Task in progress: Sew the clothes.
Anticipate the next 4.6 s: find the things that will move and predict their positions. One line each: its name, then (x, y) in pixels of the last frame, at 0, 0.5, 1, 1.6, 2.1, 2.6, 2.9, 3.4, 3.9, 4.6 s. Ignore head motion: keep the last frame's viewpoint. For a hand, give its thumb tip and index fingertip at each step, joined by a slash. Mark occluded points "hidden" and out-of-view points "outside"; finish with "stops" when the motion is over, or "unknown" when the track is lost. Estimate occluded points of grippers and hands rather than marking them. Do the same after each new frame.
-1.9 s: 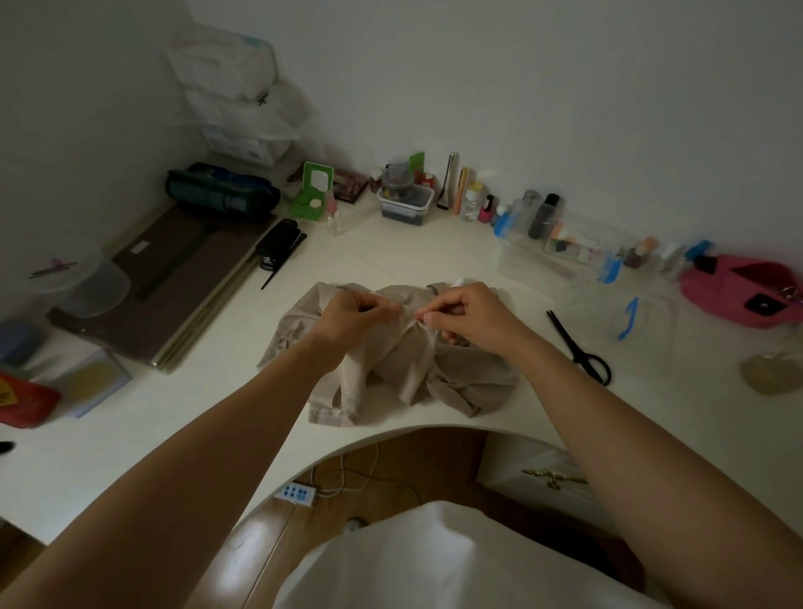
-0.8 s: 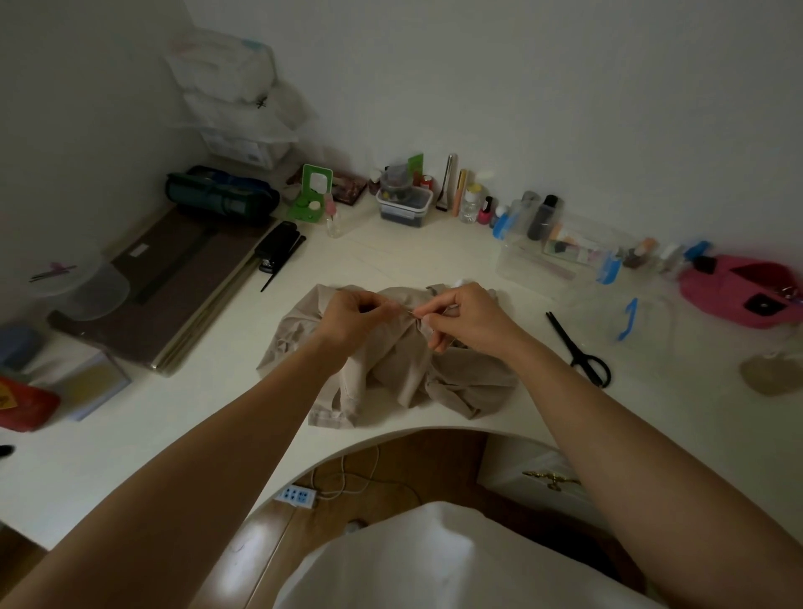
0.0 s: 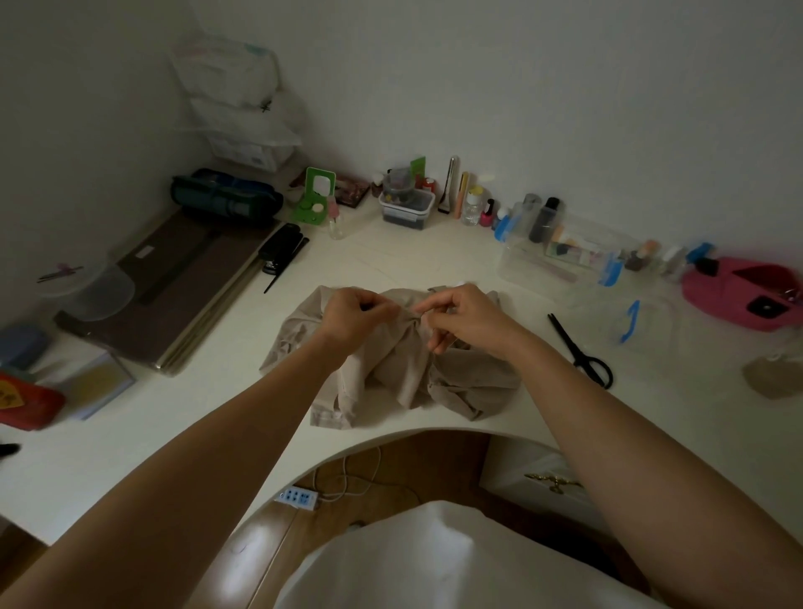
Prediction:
sewing needle with thread: (415, 313) (416, 313) (417, 309) (416, 310) (413, 310) (415, 304) (414, 303) (416, 294) hidden hidden
left hand: (396, 305)/(396, 310) (397, 307)/(402, 316) (403, 306)/(399, 311) (408, 306)/(404, 311) (401, 303)/(398, 309) (400, 305)/(404, 314) (403, 308)/(412, 318) (408, 298)/(419, 311) (412, 294)/(413, 308) (395, 292)/(394, 310)
right hand: (430, 321)/(413, 311) (427, 322)/(413, 311) (430, 320)/(420, 312) (427, 313)/(416, 309) (430, 316)/(413, 310) (427, 314)/(412, 306) (420, 309)/(417, 301) (419, 299)/(419, 290) (409, 292)/(410, 291) (425, 281)/(425, 278)

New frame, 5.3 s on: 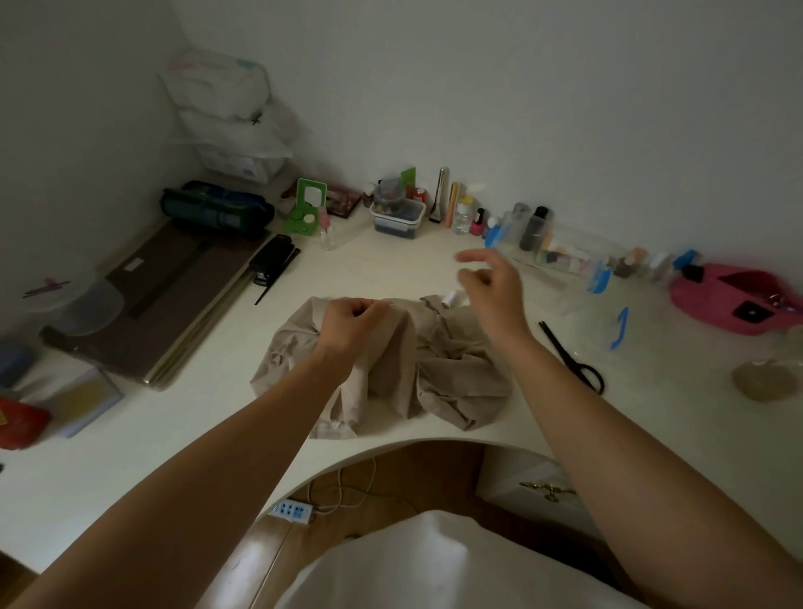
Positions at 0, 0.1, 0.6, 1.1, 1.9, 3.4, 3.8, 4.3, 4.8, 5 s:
right hand: (461, 272)/(458, 257) (416, 290)/(412, 279) (439, 278)/(433, 281) (421, 302)/(405, 310) (434, 297)/(433, 305) (410, 297)/(400, 308) (409, 290)/(409, 297) (413, 291)/(415, 294) (424, 281)/(409, 270) (392, 300)/(390, 306)

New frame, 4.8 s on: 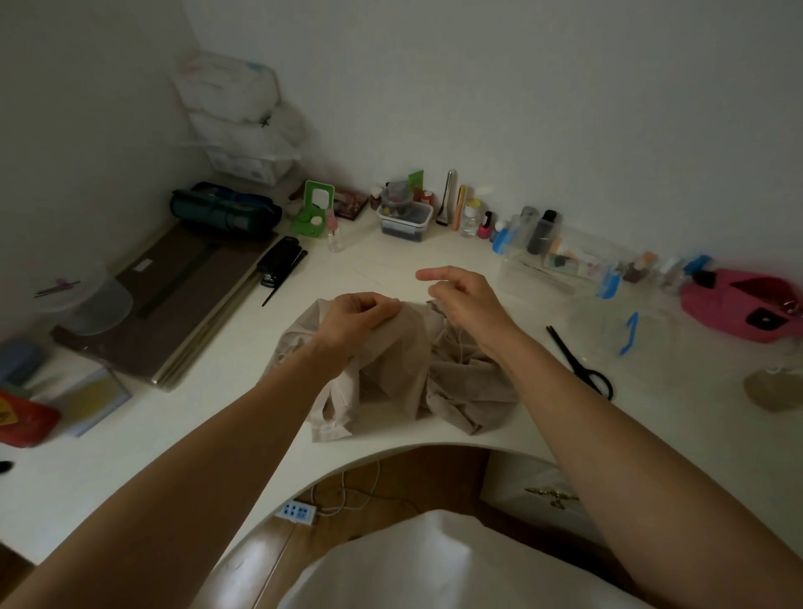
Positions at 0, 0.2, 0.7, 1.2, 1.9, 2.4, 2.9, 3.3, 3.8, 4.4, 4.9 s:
sewing needle with thread: (445, 281) (426, 289) (466, 284) (461, 296) (454, 301) (446, 305) (455, 297) (444, 298) (443, 299) (440, 299) (435, 279)
left hand: (398, 299)/(401, 308) (400, 302)/(408, 312) (392, 335)/(378, 332) (370, 315)/(365, 317) (350, 311)/(346, 321) (343, 312)/(335, 324) (347, 307)/(347, 317) (350, 314)/(346, 319) (409, 318)/(409, 321) (406, 316)/(407, 321) (397, 305)/(398, 315)
right hand: (432, 286)/(417, 274) (399, 305)/(398, 310) (440, 300)/(435, 302) (431, 302)/(439, 316) (430, 313)/(428, 312) (421, 311)/(419, 312) (428, 309)/(424, 309) (416, 313)/(414, 314) (416, 317)/(412, 319) (414, 314)/(409, 316) (439, 293)/(422, 293)

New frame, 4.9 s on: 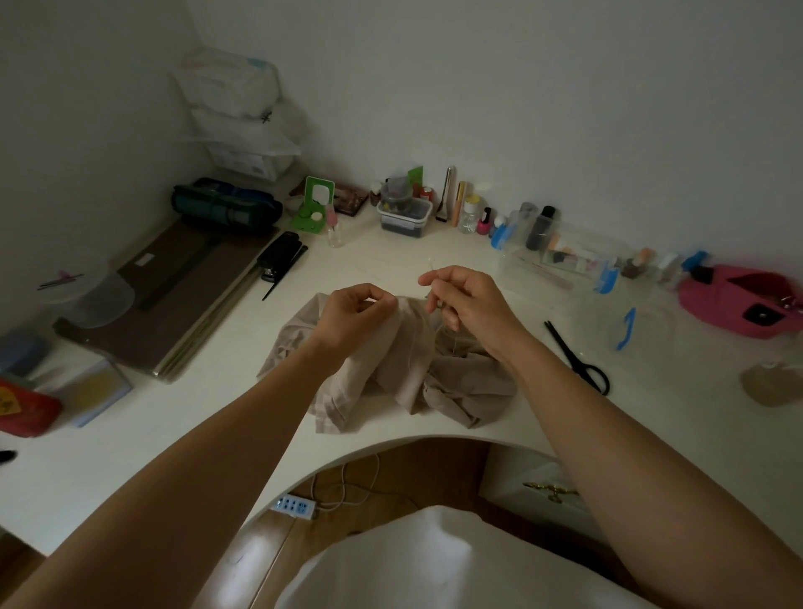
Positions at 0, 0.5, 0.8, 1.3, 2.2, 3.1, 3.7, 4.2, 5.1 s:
sewing needle with thread: (433, 271) (403, 303) (401, 305) (408, 291) (412, 321) stops
right hand: (436, 285)/(419, 285) (420, 308)/(407, 305) (420, 311)/(406, 306) (414, 304)/(411, 317) (416, 328)/(421, 332) stops

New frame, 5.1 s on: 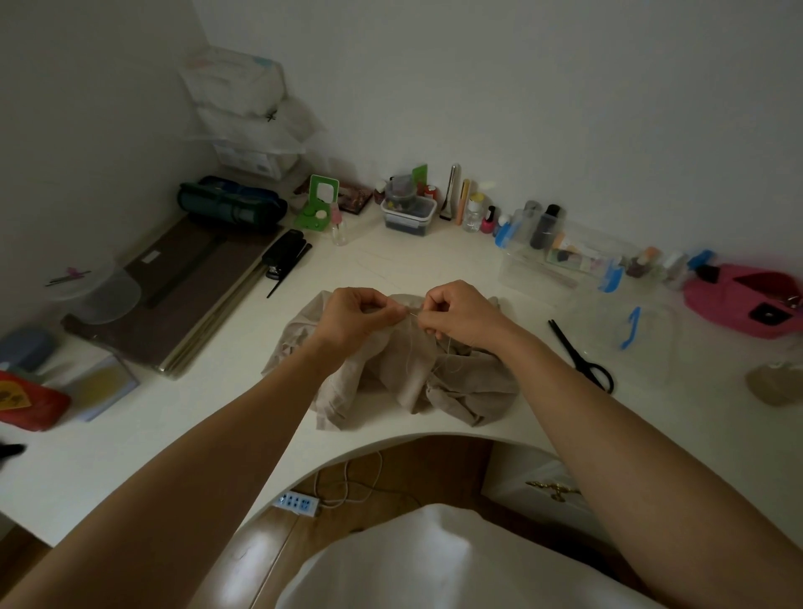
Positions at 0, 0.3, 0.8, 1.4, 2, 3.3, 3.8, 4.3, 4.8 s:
right hand: (419, 320)/(423, 327) (418, 317)/(422, 324) (420, 305)/(416, 314) (419, 310)/(412, 315) (416, 312)/(410, 317) (416, 314)/(421, 323) (420, 312)/(420, 319) (420, 308)/(415, 315) (415, 307)/(411, 312)

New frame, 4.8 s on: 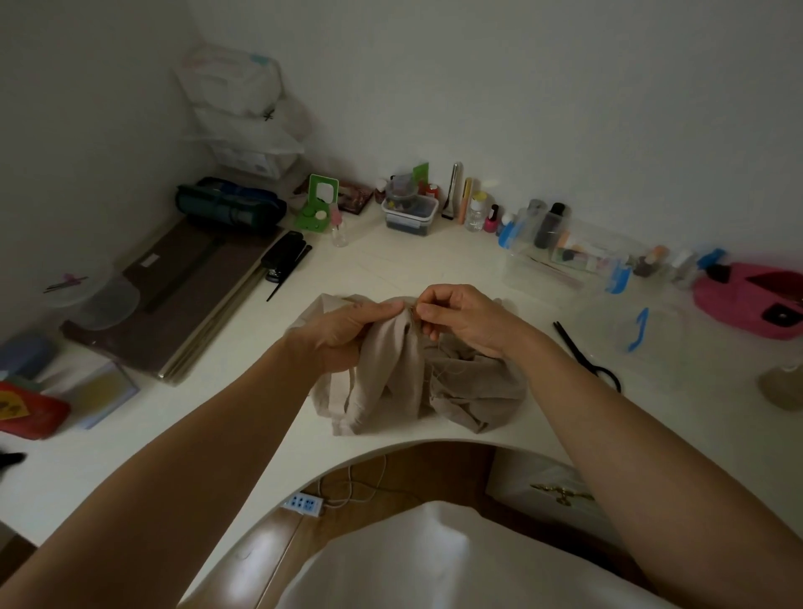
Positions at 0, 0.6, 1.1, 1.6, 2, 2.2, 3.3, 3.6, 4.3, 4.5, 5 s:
sewing needle with thread: (412, 306) (414, 285) (407, 290) (400, 283) (395, 283) (400, 281) (404, 299) (414, 296) hidden hidden hidden
left hand: (404, 309)/(416, 320) (410, 292)/(425, 303) (405, 296)/(413, 306) (405, 294)/(410, 304) (405, 300)/(398, 314) (407, 301)/(406, 310) (396, 296)/(397, 305) (400, 298)/(398, 308) (385, 293)/(388, 299) (384, 291)/(389, 297) (394, 296)/(398, 303)
right hand: (416, 313)/(412, 319) (420, 291)/(414, 297) (417, 295)/(409, 298) (413, 296)/(410, 283) (404, 284)/(402, 277) (401, 292)/(400, 290) (407, 301)/(404, 299) (414, 295)/(412, 296) (517, 262)/(515, 267) (522, 270)/(520, 278) (415, 304)/(406, 300)

